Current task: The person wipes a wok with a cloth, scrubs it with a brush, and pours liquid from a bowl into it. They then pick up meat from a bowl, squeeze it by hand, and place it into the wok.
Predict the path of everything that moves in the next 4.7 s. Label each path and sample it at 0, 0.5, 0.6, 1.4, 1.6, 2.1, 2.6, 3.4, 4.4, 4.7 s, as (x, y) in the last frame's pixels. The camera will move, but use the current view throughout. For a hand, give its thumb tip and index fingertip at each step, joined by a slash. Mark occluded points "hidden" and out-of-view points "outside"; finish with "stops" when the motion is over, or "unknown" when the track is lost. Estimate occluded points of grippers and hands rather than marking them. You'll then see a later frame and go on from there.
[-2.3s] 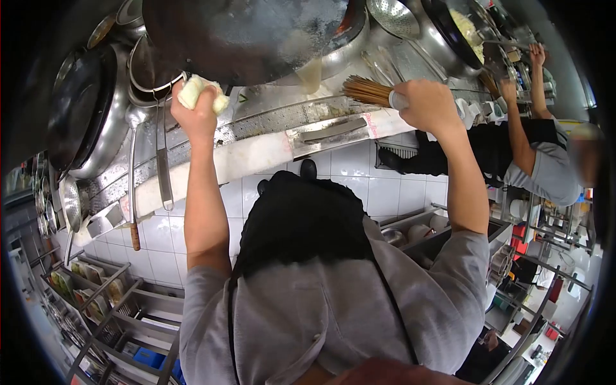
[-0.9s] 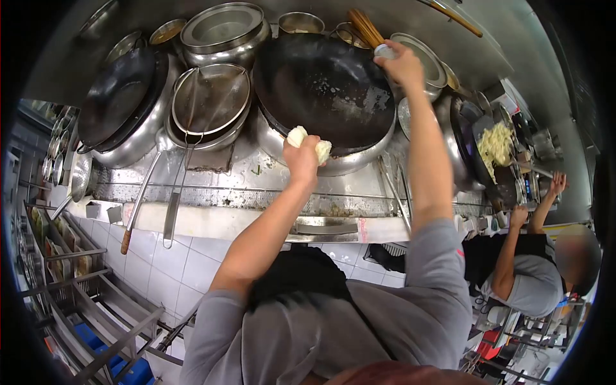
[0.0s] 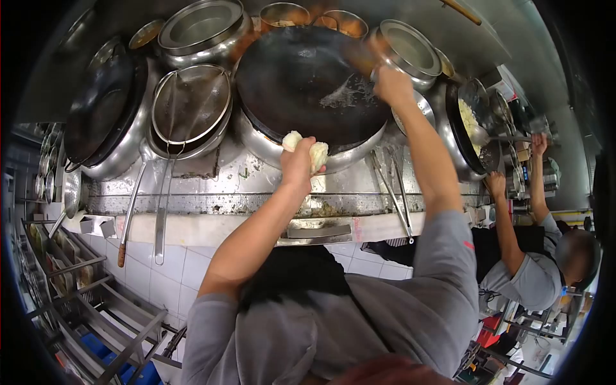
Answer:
folded cream cloth: (306, 150) (255, 194) (251, 194) (220, 233) (223, 233) (237, 264) (224, 280) (222, 284) (175, 265) (178, 273)
bamboo wok brush: (364, 62) (380, 52) (378, 45) (371, 95) (354, 64) (350, 75) (347, 93) (386, 69) (368, 199) (368, 199)
left hand: (313, 137)/(310, 140) (255, 183)/(262, 174) (253, 185)/(259, 176) (227, 234)/(222, 217) (228, 235)/(225, 219) (240, 266)/(243, 252) (229, 278)/(230, 277) (228, 285)/(226, 282) (177, 265)/(175, 264) (182, 273)/(179, 272)
right hand: (375, 89)/(377, 74) (389, 84)/(390, 69) (376, 82)/(379, 67) (391, 107)/(388, 91) (361, 87)/(368, 73) (360, 98)/(366, 81) (359, 115)/(361, 93) (400, 93)/(406, 82) (342, 257)/(342, 254) (188, 251)/(184, 244)

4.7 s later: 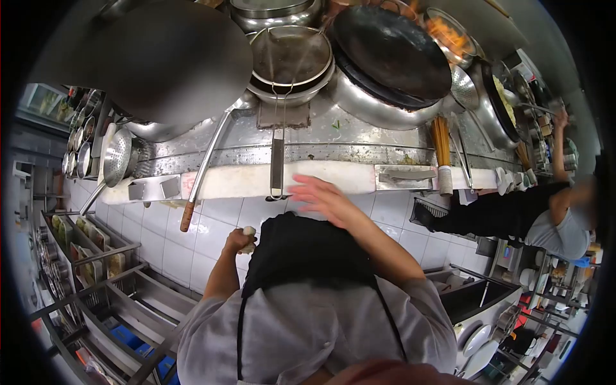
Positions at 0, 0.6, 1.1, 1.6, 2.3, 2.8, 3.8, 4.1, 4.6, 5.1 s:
folded cream cloth: (247, 240) (249, 246) (258, 261) (253, 222) (249, 195) (149, 181) (149, 188) stops
wire mesh strainer: (290, 56) outside outside (394, 58) stops
yellowish hand towel: hidden hidden hidden hidden hidden (171, 204) (162, 241) (169, 219) hidden hidden
left hand: (254, 238)/(248, 239) (255, 243)/(245, 248) (264, 257)/(259, 258) (260, 222)/(256, 222) (259, 198)/(255, 186) (157, 189)/(143, 179) (146, 224)/(158, 217) (158, 216)/(169, 210) (131, 181)/(127, 174) (367, 258)/(375, 253)
right hand: (312, 182)/(297, 181) (380, 34)/(372, 30) (402, 20)/(401, 19) (455, 122)/(449, 127) (377, 228)/(377, 230) (303, 215)/(306, 214) (156, 243)/(151, 231) (163, 237)/(164, 232) (294, 218)/(288, 215) (345, 282)/(343, 284)

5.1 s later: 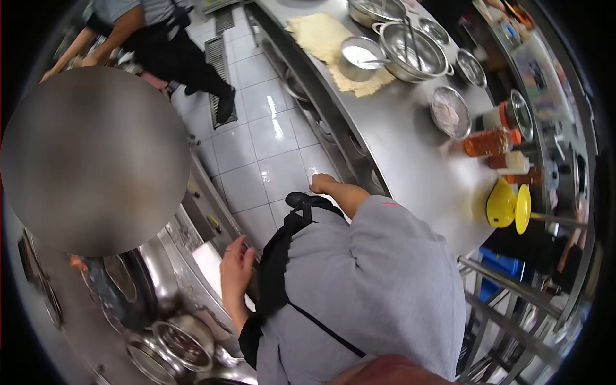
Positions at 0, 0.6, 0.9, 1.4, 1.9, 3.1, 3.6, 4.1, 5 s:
steel oil bowl: (184, 344) (184, 344) (184, 344) (184, 345) (184, 344) (126, 330) (124, 325) (126, 322) (102, 306)
left hand: (250, 250)/(243, 238) (234, 263)/(224, 255) (204, 334)/(199, 333) (208, 366)/(209, 368) (201, 367)/(208, 374) (114, 356)/(114, 356) (105, 346)/(105, 347) (100, 342)/(101, 342) (81, 313)/(79, 318)
right hand: (312, 187)/(316, 185) (289, 179)/(297, 178) (236, 248)/(245, 244) (185, 336)/(181, 332) (176, 335)/(170, 327) (108, 311)/(107, 307) (108, 305)/(108, 299) (104, 233)/(107, 231) (112, 261)/(110, 262)

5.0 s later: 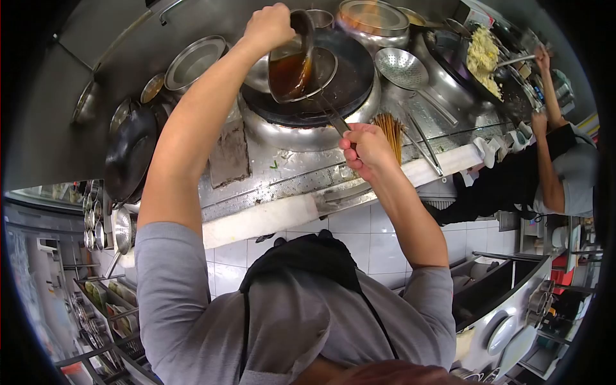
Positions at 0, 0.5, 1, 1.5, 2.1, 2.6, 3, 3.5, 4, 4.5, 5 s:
wire mesh strainer: (308, 75) (309, 77) (294, 72) outside (228, 31) (207, 121) stops
steel oil bowl: (284, 56) (279, 58) (203, 125) (217, 147) (214, 140) stops
yellowish hand towel: hidden hidden hidden hidden hidden hidden (178, 258) (170, 279) (166, 264) hidden hidden
left hand: (285, 28)/(278, 18) (271, 59)/(276, 42) (175, 99)/(175, 100) (190, 145)/(187, 146) (185, 156)/(183, 158) (130, 213)/(130, 209) (169, 258)/(164, 257) (148, 273)/(155, 264) (164, 260)/(170, 257) (144, 240)/(146, 233) (202, 211)/(214, 208)
right hand: (346, 135)/(346, 133) (325, 145)/(329, 141) (331, 141)/(332, 135) (257, 22)/(265, 18) (254, 57)/(259, 49) (230, 207)/(233, 211) (151, 253)/(150, 238) (157, 271)/(161, 270) (162, 281)/(164, 278) (220, 267)/(219, 264) (333, 257)/(328, 257)

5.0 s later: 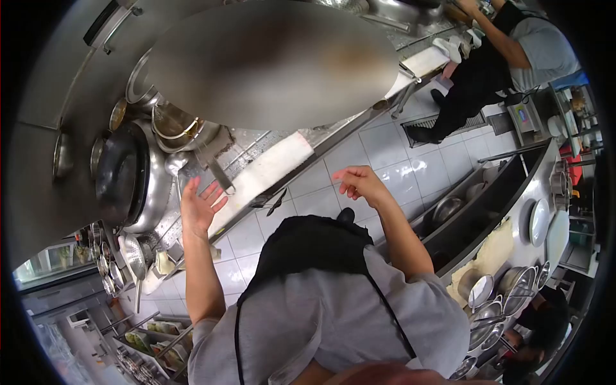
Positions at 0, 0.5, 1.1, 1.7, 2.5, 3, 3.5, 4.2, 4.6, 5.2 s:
starch-coated raw meat: hidden hidden (444, 363) (442, 355) (441, 356) (445, 351) (442, 351) (438, 371) (438, 367) (397, 180)
left hand: (194, 178)/(205, 174) (243, 134)/(239, 119) (378, 138)/(363, 121) (374, 139)/(365, 125) (366, 190)/(369, 184) (369, 194)/(372, 189) (362, 191)/(365, 185) (362, 192)/(366, 187) (380, 203)/(385, 198) (296, 168)/(298, 162)
right hand: (340, 176)/(336, 179) (378, 166)/(371, 167) (424, 277)/(423, 274) (437, 350)/(438, 354) (437, 355)/(439, 356) (437, 341)/(439, 345) (428, 343)/(439, 347) (427, 376)/(435, 370) (430, 379)/(440, 367) (422, 162)/(402, 148)

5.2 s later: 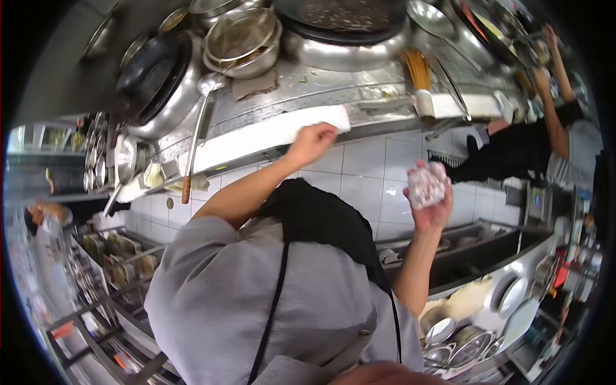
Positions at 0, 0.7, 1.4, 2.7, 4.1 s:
starch-coated raw meat: (426, 185) (362, 114) (300, 64) (291, 59) (282, 63)
left hand: (330, 136)/(334, 131) (290, 71)/(287, 53) (287, 50)/(291, 51) (267, 51)/(276, 50) (269, 42)/(277, 45)
right hand: (451, 182)/(438, 162) (291, 61)/(284, 62) (294, 39)/(291, 44) (284, 44)/(286, 45) (277, 40)/(278, 42)

